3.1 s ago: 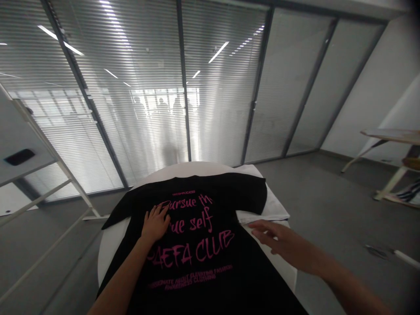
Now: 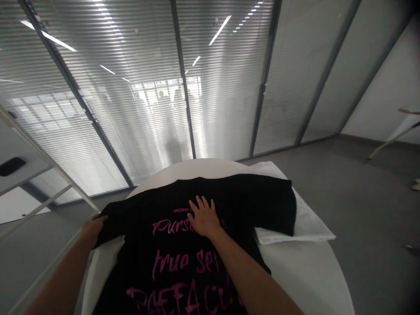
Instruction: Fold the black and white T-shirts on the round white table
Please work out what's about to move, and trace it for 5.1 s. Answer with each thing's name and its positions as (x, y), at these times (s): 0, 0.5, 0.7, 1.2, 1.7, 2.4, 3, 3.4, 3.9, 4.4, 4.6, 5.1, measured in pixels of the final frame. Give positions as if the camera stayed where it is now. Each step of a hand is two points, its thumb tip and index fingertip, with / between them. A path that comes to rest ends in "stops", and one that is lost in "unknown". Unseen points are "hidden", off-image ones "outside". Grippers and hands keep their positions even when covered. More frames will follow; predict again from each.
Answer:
black T-shirt with pink lettering: (187, 255) (188, 257) (188, 257) (188, 259) (190, 258) (191, 258) (192, 256) (193, 255) stops

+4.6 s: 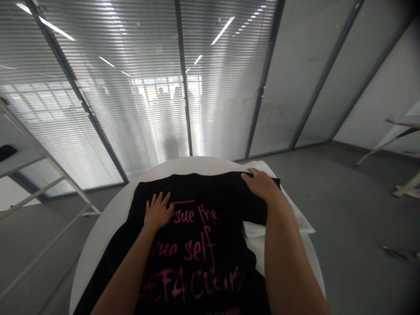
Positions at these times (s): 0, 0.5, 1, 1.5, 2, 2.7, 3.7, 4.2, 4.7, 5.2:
black T-shirt with pink lettering: (185, 249) (186, 250) (185, 251) (185, 250) (184, 249) (183, 251) (180, 241) (180, 242) (180, 248) (180, 248)
right hand: (242, 174)/(247, 169) (268, 180)/(269, 171) (264, 166)/(269, 160) (257, 180)/(254, 178) (215, 183)/(214, 174) (226, 191)/(226, 190) (228, 226)/(222, 226) (223, 227)/(220, 227) (211, 233)/(215, 215) (207, 231)/(214, 213)

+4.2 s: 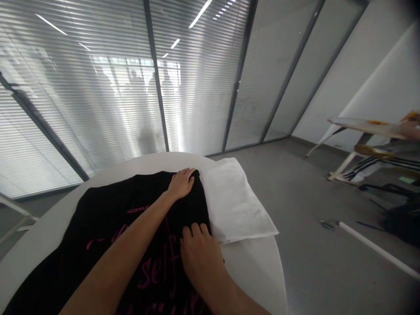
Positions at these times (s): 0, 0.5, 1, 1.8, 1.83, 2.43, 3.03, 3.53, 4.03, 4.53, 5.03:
black T-shirt with pink lettering: (135, 265) (134, 272) (134, 272) (134, 272) (134, 272) (141, 263) (143, 240) (142, 240) (145, 235) (145, 234) (148, 235)
left hand: (194, 178)/(195, 169) (185, 190)/(186, 182) (110, 212)/(111, 197) (84, 220)/(85, 210) (82, 218)/(83, 210) (91, 194)/(90, 200) (83, 189)/(86, 186) (84, 192)/(86, 184) (85, 190)/(88, 184) (90, 191)/(90, 182) (118, 194)/(119, 185)
right hand: (188, 240)/(185, 238) (174, 247)/(181, 222) (169, 246)/(180, 220) (168, 241)/(178, 224) (169, 236)/(178, 223) (171, 190)/(181, 181) (170, 179)/(177, 172) (173, 180)/(176, 172) (175, 174)/(178, 168) (190, 170)/(193, 169) (184, 163)/(184, 162)

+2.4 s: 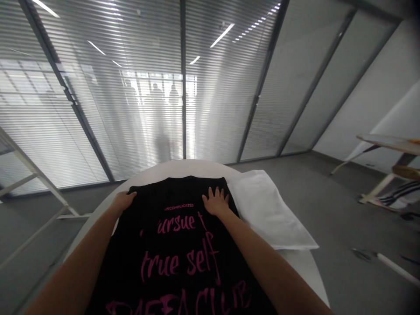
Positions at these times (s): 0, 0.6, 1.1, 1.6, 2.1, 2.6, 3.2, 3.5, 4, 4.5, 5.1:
black T-shirt with pink lettering: (180, 259) (181, 238) (180, 238) (181, 234) (182, 233) (182, 235) (179, 230) (179, 231) (174, 232) (157, 240) (155, 244)
left hand: (135, 192)/(133, 197) (130, 187)/(130, 184) (130, 189)/(131, 182) (131, 188)/(132, 182) (136, 188)/(134, 181) (157, 194)/(156, 186) (171, 176)/(174, 181) (176, 174)/(177, 176) (163, 162)/(164, 164) (139, 170)/(141, 171) (128, 186)/(125, 185)
right hand: (204, 195)/(211, 188) (201, 185)/(205, 179) (203, 186)/(205, 179) (204, 180)/(206, 175) (218, 178)/(219, 178) (214, 171)/(212, 170) (183, 181)/(180, 178) (186, 193)/(184, 186) (191, 205)/(189, 201) (145, 225)/(144, 213) (164, 244)/(153, 234)

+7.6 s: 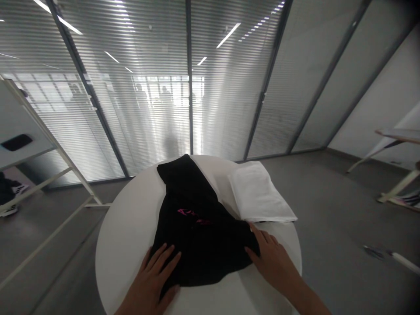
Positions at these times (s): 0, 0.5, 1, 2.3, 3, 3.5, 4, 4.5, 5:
black T-shirt with pink lettering: (196, 229) (195, 229) (201, 231) (208, 241) (206, 245) (204, 245) (209, 249) (209, 260) (200, 253)
left hand: (173, 283)/(181, 254) (171, 280)/(179, 257) (175, 284)/(182, 268) (178, 302)/(192, 290) (181, 312)/(189, 306) outside/(187, 314) (212, 262)/(216, 244) (208, 243)/(217, 235) (178, 228)/(186, 221)
right hand: (250, 244)/(247, 224) (254, 257)/(239, 239) (265, 243)/(263, 228) (281, 249)/(276, 232) (274, 248)/(258, 242) (260, 283)/(248, 253) (281, 241)/(274, 234) (256, 284)/(246, 263) (230, 312)/(215, 278)

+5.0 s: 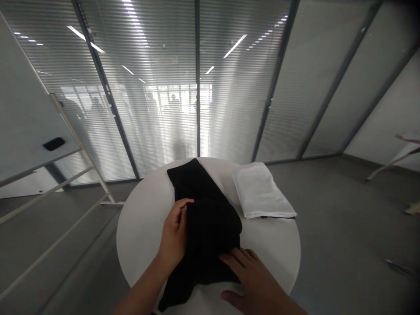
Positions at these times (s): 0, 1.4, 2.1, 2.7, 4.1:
black T-shirt with pink lettering: (205, 233) (207, 243) (205, 233) (203, 229) (198, 216)
left hand: (187, 208)/(194, 205) (175, 224)/(176, 221) (181, 192)/(182, 195) (176, 186)/(174, 180) (181, 176)/(179, 174)
right hand: (230, 284)/(217, 257) (252, 281)/(240, 274) (172, 307)/(179, 284) (175, 304)/(174, 303) (204, 180)/(208, 175)

